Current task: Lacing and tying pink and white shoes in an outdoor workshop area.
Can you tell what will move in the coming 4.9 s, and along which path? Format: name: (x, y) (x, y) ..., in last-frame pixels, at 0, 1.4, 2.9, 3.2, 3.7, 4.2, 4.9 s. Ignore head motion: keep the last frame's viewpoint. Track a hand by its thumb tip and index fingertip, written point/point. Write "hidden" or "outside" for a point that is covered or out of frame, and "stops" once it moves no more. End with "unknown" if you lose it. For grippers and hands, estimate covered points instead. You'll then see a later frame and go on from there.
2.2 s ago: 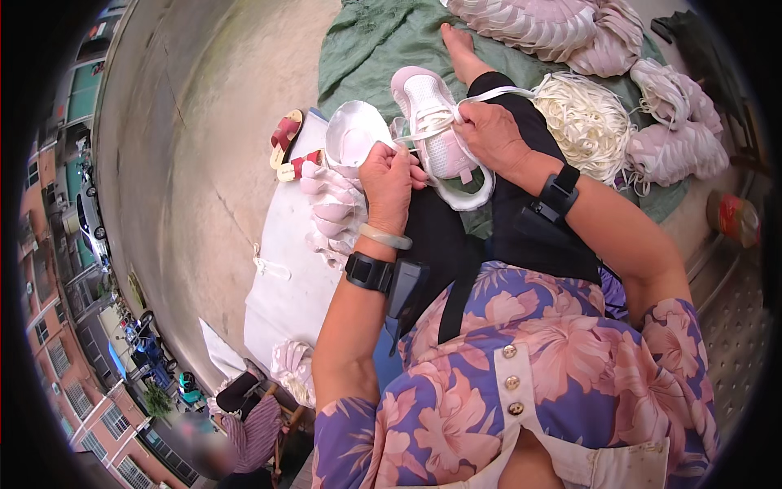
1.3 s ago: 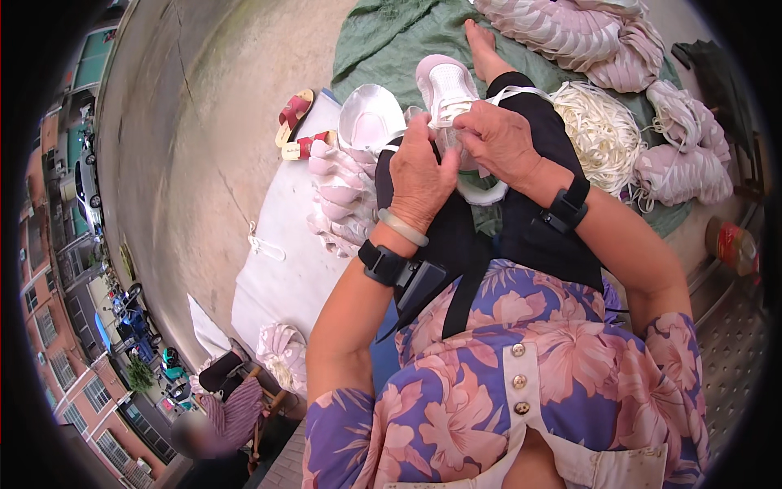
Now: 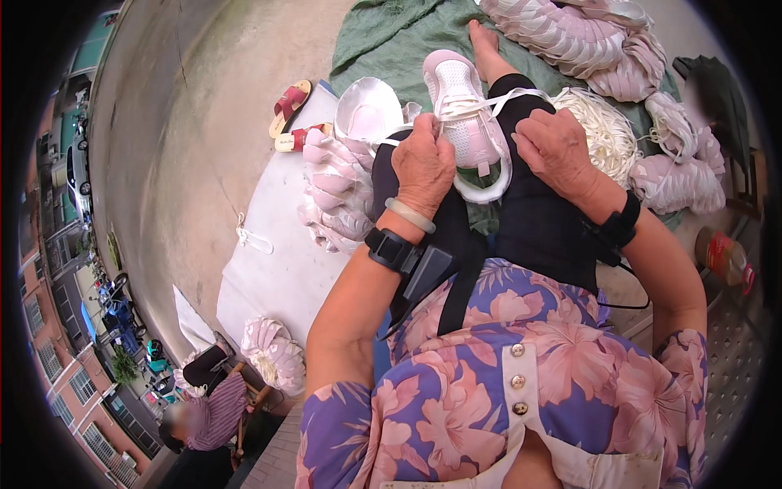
white shoelace: (467, 110) (475, 127) (478, 115) (472, 122) (471, 118) (548, 115) (479, 107)
left hand: (440, 138)/(436, 124) (429, 119)/(425, 111) (565, 180)/(546, 185) (552, 211)/(536, 203) (526, 241)/(542, 239) (576, 291)/(554, 274) (433, 180)/(439, 158)
right hand: (520, 136)/(525, 138) (593, 182)/(595, 167) (592, 242)/(593, 231) (597, 252)/(601, 242) (470, 167)/(476, 171) (600, 309)/(591, 306) (459, 198)/(465, 198)

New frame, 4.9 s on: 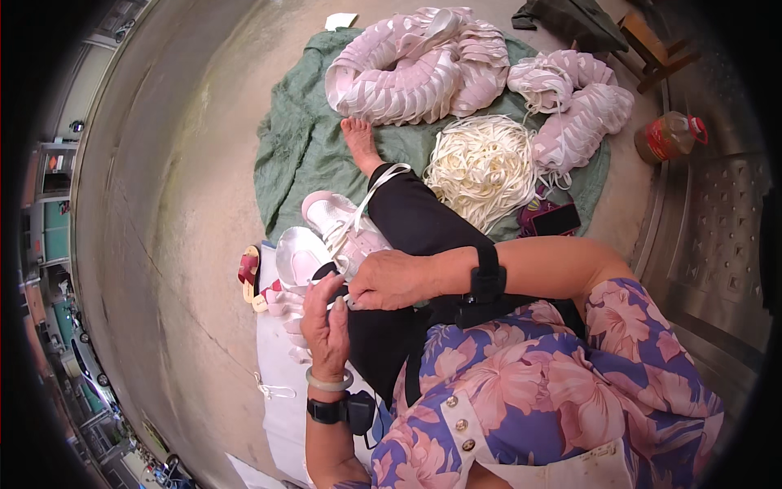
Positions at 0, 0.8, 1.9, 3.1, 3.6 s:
left hand: (341, 301)/(337, 283) (356, 266)/(354, 263) (348, 262)/(344, 259) (348, 259)/(345, 251) (344, 254)/(345, 250)
right hand: (361, 305)/(370, 300) (360, 256)/(359, 248) (374, 238)/(369, 235) (366, 237)/(362, 233) (366, 235)/(357, 229)

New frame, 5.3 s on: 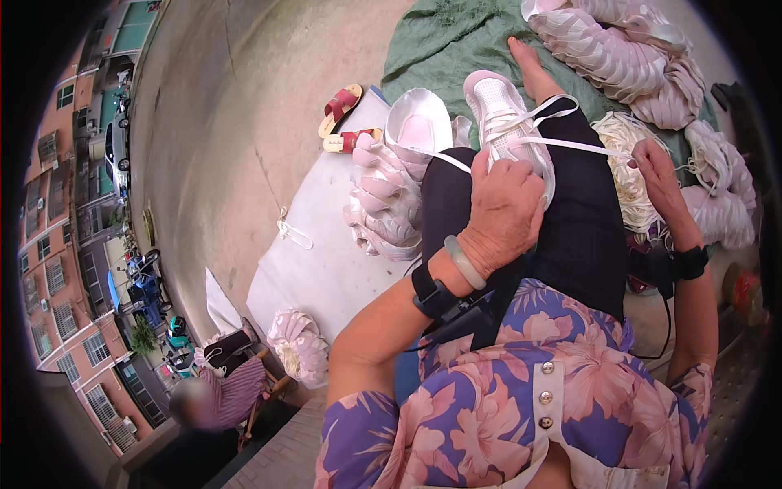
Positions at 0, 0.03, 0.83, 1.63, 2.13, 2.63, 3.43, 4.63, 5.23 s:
white shoelace: (519, 130) (519, 130) (511, 135) (513, 137) (508, 128) (512, 124) (511, 125) (510, 132) (507, 144)
left hand: (533, 198)/(534, 186) (541, 204)/(543, 192) (471, 159)/(459, 157) (489, 155)/(487, 136) (490, 161)/(488, 146) (508, 153)/(505, 137) (517, 159)/(519, 141) (500, 182)/(502, 174) (415, 201)/(419, 195)
right hand: (636, 151)/(639, 159) (639, 154)/(642, 163) (560, 155)/(553, 149) (666, 180)/(666, 170) (540, 169)/(548, 133) (533, 163)/(531, 121) (537, 161)/(536, 136) (533, 162)/(534, 124) (542, 163)/(540, 136)

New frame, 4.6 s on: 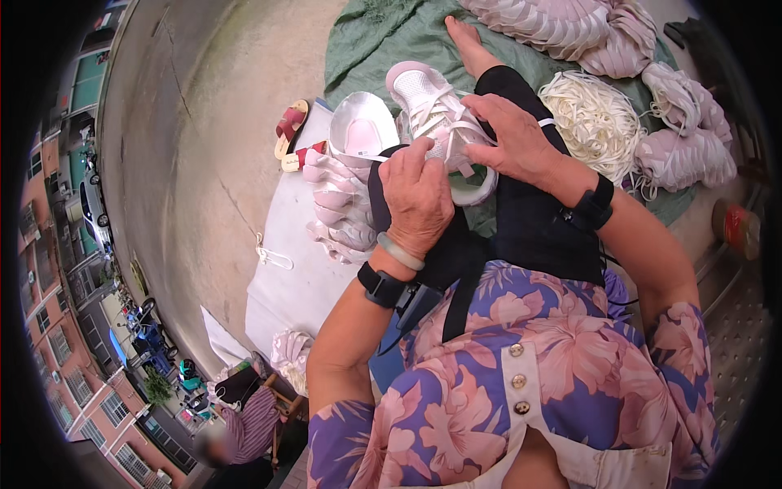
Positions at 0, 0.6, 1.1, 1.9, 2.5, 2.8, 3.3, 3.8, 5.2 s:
left hand: (441, 171)/(440, 163) (360, 209)/(362, 203) (428, 196)/(423, 190) (435, 126)/(431, 127) (432, 127)/(428, 127) (428, 129)/(422, 129) (433, 155)/(430, 145) (436, 143)/(431, 141) (405, 170)/(411, 160)
right hand: (472, 143)/(467, 104) (484, 142)/(476, 115) (451, 198)/(442, 191) (472, 124)/(471, 121) (462, 124)/(459, 119) (458, 129)/(453, 124) (456, 133)/(455, 123) (449, 128)/(449, 120) (459, 94)/(452, 86)

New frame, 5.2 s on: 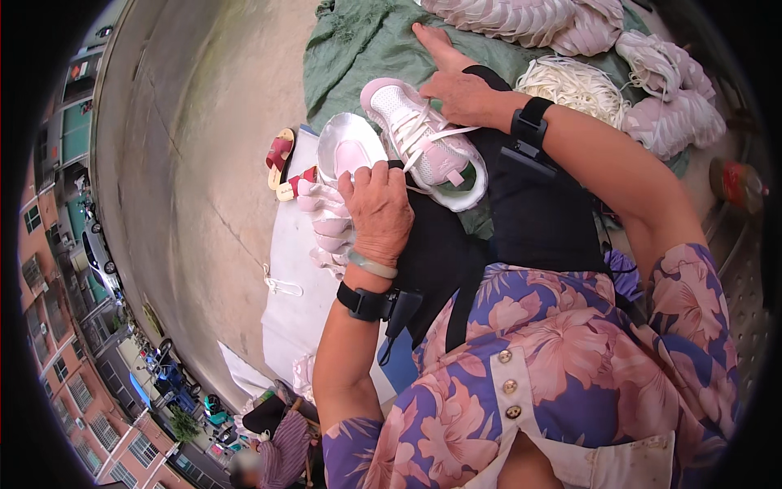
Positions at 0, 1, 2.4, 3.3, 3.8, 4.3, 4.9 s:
left hand: (393, 187)/(398, 175) (307, 291)/(308, 286) (300, 315)/(302, 323) (344, 125)/(364, 131) (362, 164)/(380, 172) (387, 166)/(390, 172) (396, 154)/(389, 155)
right hand: (435, 101)/(427, 94) (425, 108)/(430, 119) (640, 109)/(638, 122) (452, 119)/(451, 121) (461, 119)/(459, 120) (454, 129)/(465, 127) (446, 162)/(428, 150)

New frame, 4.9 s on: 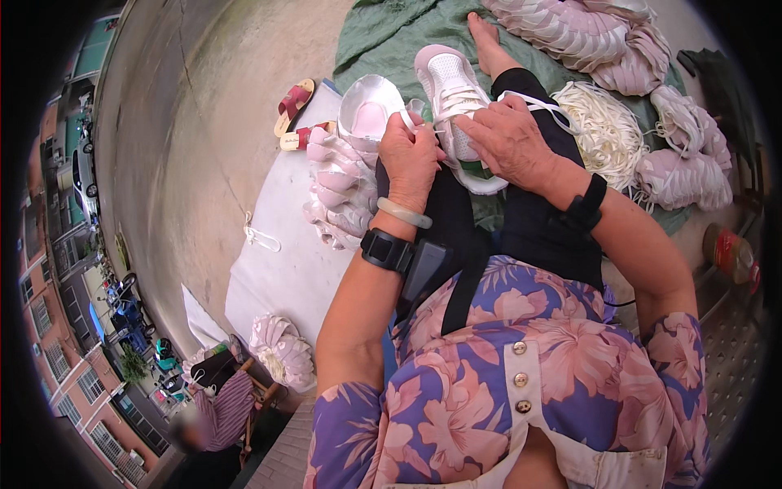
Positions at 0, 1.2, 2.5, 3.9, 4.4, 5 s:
white shoelace: (459, 100) (454, 104) (465, 113) (466, 123) stops
left hand: (430, 123)/(423, 122) (441, 143)/(440, 129) (442, 139)/(432, 129) (409, 172)/(406, 173) (348, 220)/(341, 212) (415, 146)/(412, 132)
right hand: (478, 144)/(465, 127) (466, 140)/(456, 130) (506, 151)/(505, 126) (496, 143)/(506, 116) (498, 118)/(502, 101) (499, 113)/(497, 128)

